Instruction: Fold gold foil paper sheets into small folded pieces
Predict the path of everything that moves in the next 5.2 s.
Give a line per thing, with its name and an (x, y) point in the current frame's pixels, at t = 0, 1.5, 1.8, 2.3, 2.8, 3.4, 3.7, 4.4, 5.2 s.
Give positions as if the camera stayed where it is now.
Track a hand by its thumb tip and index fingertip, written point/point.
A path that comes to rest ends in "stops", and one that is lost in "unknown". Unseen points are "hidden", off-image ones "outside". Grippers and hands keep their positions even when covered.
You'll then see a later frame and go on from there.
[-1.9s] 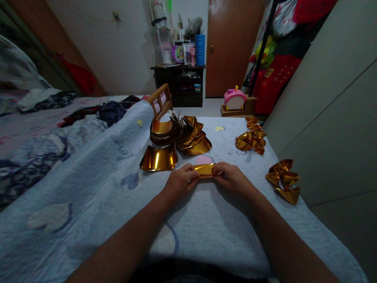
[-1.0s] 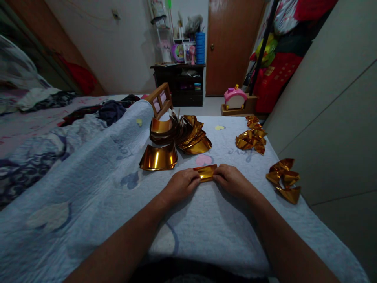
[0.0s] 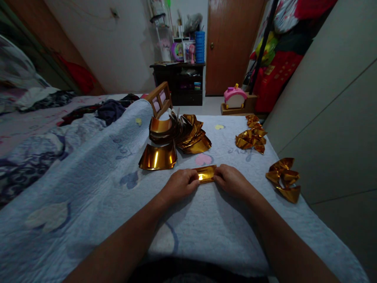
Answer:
left hand: (197, 180)/(198, 185) (196, 180)/(197, 181) (201, 182)/(203, 182) (203, 186)/(206, 185) (203, 186)/(204, 187) (202, 184)/(208, 184) (198, 181)/(197, 182) (196, 181)/(193, 182) (194, 180)/(194, 180)
right hand: (215, 176)/(215, 180) (216, 176)/(217, 179) (215, 176)/(218, 179) (217, 174)/(219, 179) (226, 171)/(223, 169) (208, 178)/(205, 180) (208, 178)/(205, 179) (202, 178)/(204, 177) (202, 179)/(204, 173)

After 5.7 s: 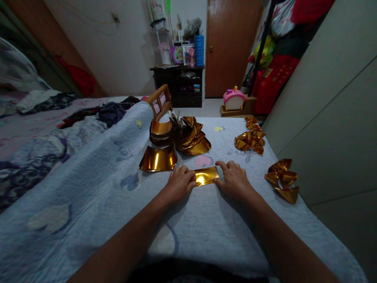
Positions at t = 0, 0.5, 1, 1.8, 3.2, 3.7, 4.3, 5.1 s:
left hand: (194, 182)/(194, 182) (194, 182)/(195, 182) (195, 180)/(195, 181) (198, 178)/(201, 179) (195, 169)/(196, 168) (196, 171)/(198, 170) (198, 174)/(197, 162) (202, 176)/(202, 170)
right hand: (216, 178)/(216, 165) (224, 175)/(221, 166) (213, 180)/(208, 180) (209, 175)/(206, 178) (218, 161)/(213, 167) (210, 178)/(209, 165) (211, 183)/(213, 179) (214, 170)/(215, 170)

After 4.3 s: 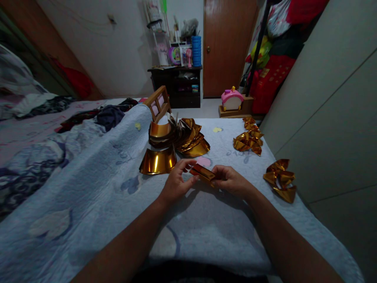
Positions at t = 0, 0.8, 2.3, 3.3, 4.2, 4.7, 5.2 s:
gold foil paper sheet: (203, 174) (206, 179) (202, 172) (204, 178) (207, 182) (208, 182) (205, 183)
left hand: (197, 176)/(196, 164) (202, 178)/(201, 171) (200, 169)/(200, 163) (194, 175)/(194, 168) (197, 183)/(207, 183) stops
right hand: (210, 185)/(213, 180) (213, 172)/(214, 171) (210, 175)/(207, 171) (217, 172)/(217, 166) (218, 176)/(212, 177) (221, 182)/(211, 178) (215, 193)/(209, 187)

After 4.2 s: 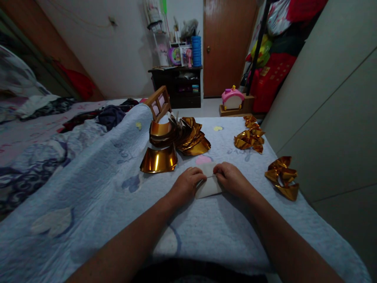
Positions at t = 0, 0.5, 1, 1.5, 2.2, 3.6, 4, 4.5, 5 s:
gold foil paper sheet: (208, 180) (209, 180) (206, 181) (207, 175) (204, 175) (204, 165) stops
left hand: (198, 182)/(208, 182) (196, 182)/(209, 178) (198, 184)/(209, 179) (207, 182)/(209, 181) (201, 177)/(192, 173) (201, 171)/(200, 161) (202, 172)/(202, 163) stops
right hand: (219, 174)/(213, 175) (223, 180)/(212, 176) (216, 191)/(210, 185) (214, 180)/(212, 186) (215, 179)/(212, 175) (212, 170)/(212, 163) (213, 169)/(212, 168) stops

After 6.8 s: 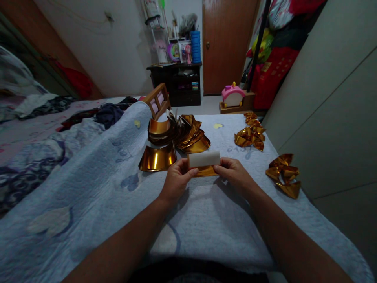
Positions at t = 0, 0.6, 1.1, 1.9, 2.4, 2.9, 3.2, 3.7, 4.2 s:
gold foil paper sheet: (204, 164) (205, 165) (203, 165) (205, 171) (206, 171) (205, 171) (205, 170) (205, 171) (203, 172)
left hand: (200, 169)/(196, 160) (201, 175)/(194, 161) (198, 170)/(193, 160) (196, 176)/(199, 169) (203, 180)/(207, 180) (204, 184)/(208, 180) (206, 184)/(211, 179) (207, 189)/(211, 182) (205, 184)/(209, 181)
right hand: (213, 168)/(212, 169) (210, 170)/(208, 171) (211, 169)/(212, 173) (215, 173)/(213, 162) (215, 173)/(212, 160) (215, 171)/(216, 162) (216, 172)/(215, 162) (217, 171)/(213, 167) (210, 174)/(207, 177)

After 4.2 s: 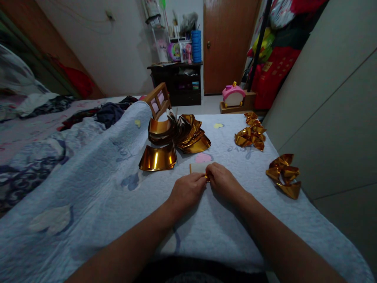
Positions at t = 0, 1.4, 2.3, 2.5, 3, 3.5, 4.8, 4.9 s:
gold foil paper sheet: (203, 172) (202, 178) (202, 178) (202, 180) (200, 178) (201, 178) (205, 175) (205, 174)
left hand: (205, 184)/(209, 181) (193, 178)/(195, 177) (197, 178)/(198, 179) (199, 179)/(200, 182) (195, 180)/(193, 181) (192, 182)/(193, 183) (198, 176)/(201, 177) (197, 174)/(200, 176)
right hand: (210, 174)/(207, 177) (209, 178)/(210, 167) (206, 177)/(204, 181) (206, 178)/(204, 181) (199, 178)/(204, 178) (207, 179)/(209, 170) (210, 177)/(208, 176) (213, 176)/(210, 175)

